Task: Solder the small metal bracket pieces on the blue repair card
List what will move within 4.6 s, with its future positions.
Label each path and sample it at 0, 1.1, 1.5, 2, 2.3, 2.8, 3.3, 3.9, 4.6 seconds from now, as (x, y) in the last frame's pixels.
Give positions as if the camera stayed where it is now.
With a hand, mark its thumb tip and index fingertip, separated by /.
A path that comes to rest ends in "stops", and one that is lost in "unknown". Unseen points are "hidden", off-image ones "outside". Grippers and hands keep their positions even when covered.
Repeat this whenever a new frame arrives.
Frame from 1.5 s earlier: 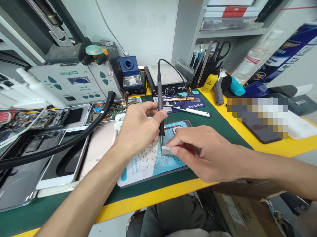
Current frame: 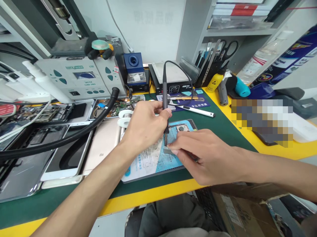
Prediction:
black soldering iron: (165, 107) (165, 106) (165, 106) (165, 106) (165, 107) (165, 107) (166, 105) (153, 91) (170, 33)
small flat whitish strip: (168, 150) (168, 150) (168, 149) (167, 150) (168, 150) (167, 150) (172, 141) (155, 118) (155, 118)
left hand: (173, 111)/(172, 119) (172, 111)/(171, 120) (173, 112)/(170, 121) (173, 111)/(169, 120) (173, 111)/(168, 121) (172, 112)/(169, 120) (173, 110)/(173, 118) (165, 84)/(157, 79) (176, 45)/(170, 50)
right hand: (181, 152)/(176, 158) (181, 150)/(175, 158) (181, 151)/(175, 158) (180, 151)/(174, 156) (180, 152)/(174, 156) (179, 151)/(173, 155) (181, 138)/(179, 143) (207, 107)/(201, 106) (199, 91)/(192, 87)

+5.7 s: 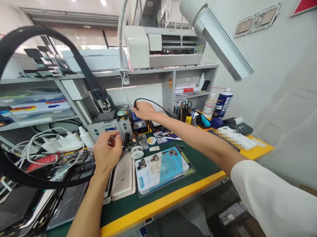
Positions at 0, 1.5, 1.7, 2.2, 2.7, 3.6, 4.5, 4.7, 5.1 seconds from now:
white toothbrush: (168, 137) (168, 137) (168, 137) (168, 137) (168, 137) (168, 137) (177, 137) stops
silver bracket with cutouts: (173, 153) (172, 152) (172, 152) (172, 152) (179, 147) (193, 145) stops
small dark metal bracket: (155, 158) (154, 158) (154, 158) (152, 159) (150, 160) (121, 173) (124, 173) stops
small black phone component: (142, 164) (142, 164) (142, 164) (142, 164) (142, 164) (142, 164) (139, 164) (139, 164) (104, 141)
left hand: (118, 135)/(119, 133) (156, 160)/(156, 156) (156, 159)/(157, 156) (156, 158)/(158, 154) (155, 157)/(157, 150) (128, 171)/(129, 164) (140, 166)/(144, 155) (140, 167)/(142, 154) (109, 141)/(106, 137)
right hand: (132, 112)/(134, 109) (177, 159)/(169, 146) (177, 157)/(170, 147) (179, 157)/(169, 148) (184, 153)/(179, 143) (194, 147)/(192, 142) (184, 142)/(185, 141) stops

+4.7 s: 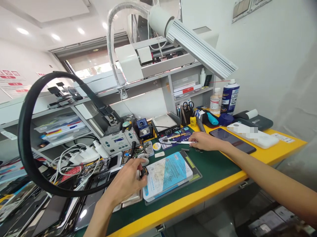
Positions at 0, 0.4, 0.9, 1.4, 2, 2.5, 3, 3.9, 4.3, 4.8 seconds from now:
blue and white repair card: (166, 174) (166, 174) (166, 174) (166, 174) (167, 175) (153, 219) hidden outside outside outside
white toothbrush: (179, 142) (180, 143) (180, 142) (181, 142) (200, 136) (170, 211) outside outside outside outside
small black phone component: (144, 172) (113, 152) hidden hidden hidden hidden hidden hidden hidden hidden
left hand: (143, 175)/(146, 162) (117, 152)/(114, 148) (118, 154)/(115, 152) (122, 149)/(119, 147) (155, 197)/(151, 161) outside/(125, 196) unknown
right hand: (189, 145)/(190, 143) (190, 144)/(191, 145) (191, 144)/(191, 145) (191, 143)/(192, 145) (209, 141)/(204, 140) unknown

